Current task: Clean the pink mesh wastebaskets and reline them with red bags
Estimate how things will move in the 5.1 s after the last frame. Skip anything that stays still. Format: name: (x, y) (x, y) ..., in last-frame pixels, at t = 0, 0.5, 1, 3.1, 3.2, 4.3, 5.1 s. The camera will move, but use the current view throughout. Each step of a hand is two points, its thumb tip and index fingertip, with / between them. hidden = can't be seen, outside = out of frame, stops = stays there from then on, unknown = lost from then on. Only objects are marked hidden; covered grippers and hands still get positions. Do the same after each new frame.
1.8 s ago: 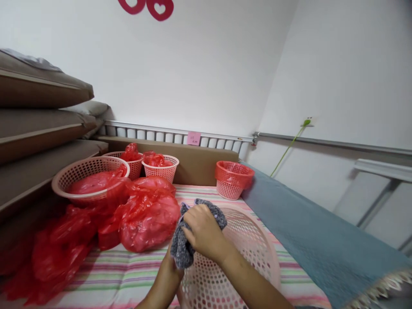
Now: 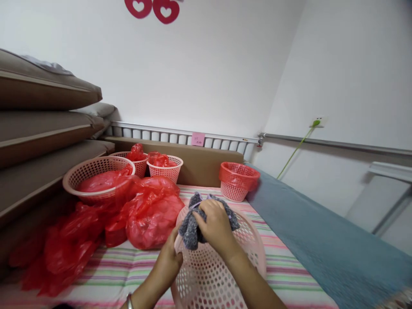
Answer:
pink mesh wastebasket: (218, 260) (212, 264) (219, 260) (230, 263) (230, 264) (233, 267) (211, 273)
gray cloth with purple trim: (201, 221) (213, 218) (203, 222) (196, 241) (199, 238) (221, 229) (226, 230)
left hand: (184, 249)/(188, 222) (183, 254)/(195, 218) (193, 249)/(193, 223) (192, 239)/(193, 231) unknown
right hand: (194, 211)/(198, 215) (212, 204)/(218, 211) (198, 212)/(202, 217) (180, 243)/(183, 242) (183, 241)/(188, 240) (211, 219)/(217, 224) (228, 210)/(235, 220)

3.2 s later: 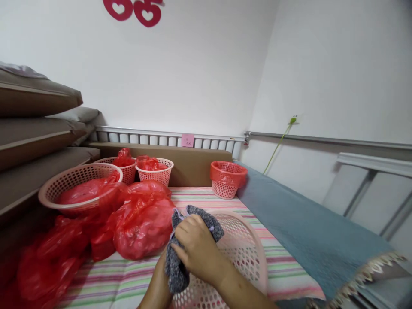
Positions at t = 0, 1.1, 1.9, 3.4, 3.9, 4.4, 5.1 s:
pink mesh wastebasket: (220, 262) (223, 265) (201, 274) (204, 266) (220, 264) (200, 271) (203, 270)
gray cloth with purple trim: (188, 240) (209, 229) (215, 230) (239, 243) (229, 216) (191, 228) (225, 240)
right hand: (172, 246)/(177, 244) (200, 219)/(206, 224) (216, 209)/(223, 218) (240, 228)/(240, 232) (228, 199)/(234, 209) (180, 220)/(193, 214) (225, 222)/(235, 228)

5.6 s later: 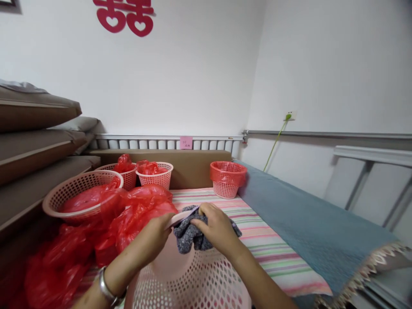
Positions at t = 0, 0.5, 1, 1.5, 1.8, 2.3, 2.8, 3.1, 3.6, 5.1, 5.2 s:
pink mesh wastebasket: (187, 270) (182, 269) (189, 271) (187, 274) (187, 273) (184, 272) (176, 270) (180, 274) (191, 261) (189, 267) (189, 268)
gray cloth with purple trim: (196, 230) (219, 251) (201, 231) (206, 237) (226, 260) (198, 231) (211, 242) (221, 253) (202, 216) (201, 222) (200, 222)
left hand: (176, 225)/(185, 221) (152, 245)/(158, 230) (168, 233)/(175, 219) (167, 238)/(179, 221) (161, 245)/(167, 228) (171, 227)/(182, 213) (156, 232)/(162, 220) (155, 242)/(161, 226) (161, 226)/(162, 210) (174, 217)/(181, 212) (174, 217)/(182, 211)
right hand: (193, 219)/(202, 220) (220, 232)/(229, 240) (198, 217)/(206, 220) (206, 223)/(215, 227) (228, 242)/(237, 251) (198, 217)/(206, 219) (214, 228)/(223, 235) (225, 236)/(233, 246) (200, 206)/(209, 208) (200, 209)/(208, 211) (200, 209)/(207, 211)

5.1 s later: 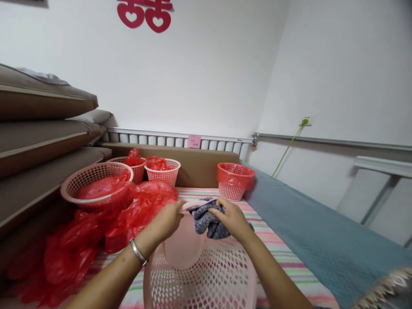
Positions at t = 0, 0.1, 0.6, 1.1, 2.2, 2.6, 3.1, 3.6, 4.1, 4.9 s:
pink mesh wastebasket: (198, 262) (198, 263) (195, 262) (197, 262) (194, 269) (195, 267) (192, 266) (193, 269) (189, 263) (188, 265)
gray cloth with purple trim: (211, 220) (210, 220) (229, 236) (234, 244) (233, 257) (209, 225) (224, 232) (236, 263) (215, 224) (231, 259)
left hand: (185, 212)/(191, 209) (184, 213)/(192, 208) (177, 215)/(184, 207) (181, 221)/(183, 219) (180, 224)/(184, 220) (189, 215)/(192, 216) (180, 213)/(185, 210) (182, 223)/(184, 217) (172, 214)/(179, 212) (182, 219)/(186, 209)
right hand: (211, 208)/(218, 210) (210, 207)/(218, 210) (231, 224)/(238, 232) (237, 228)/(245, 238) (239, 246)/(247, 256) (209, 213)/(217, 216) (228, 222)/(235, 229) (242, 248)/(248, 259) (216, 212)/(223, 218) (238, 248)/(243, 257)

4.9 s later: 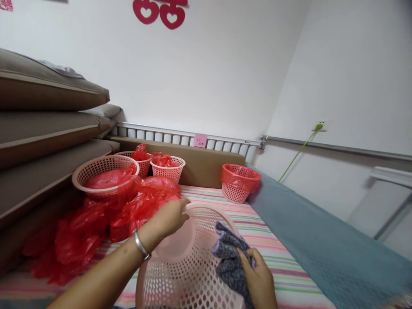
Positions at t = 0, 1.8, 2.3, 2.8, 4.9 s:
pink mesh wastebasket: (190, 260) (194, 265) (196, 267) (205, 258) (209, 258)
gray cloth with purple trim: (233, 259) (236, 287) (241, 285) (246, 284) (200, 269)
left hand: (187, 215)/(191, 206) (179, 212)/(184, 210) (171, 222)/(178, 215) (176, 226)/(179, 215) (197, 300)/(207, 288)
right hand: (241, 249)/(246, 259) (248, 284)/(245, 290) unknown

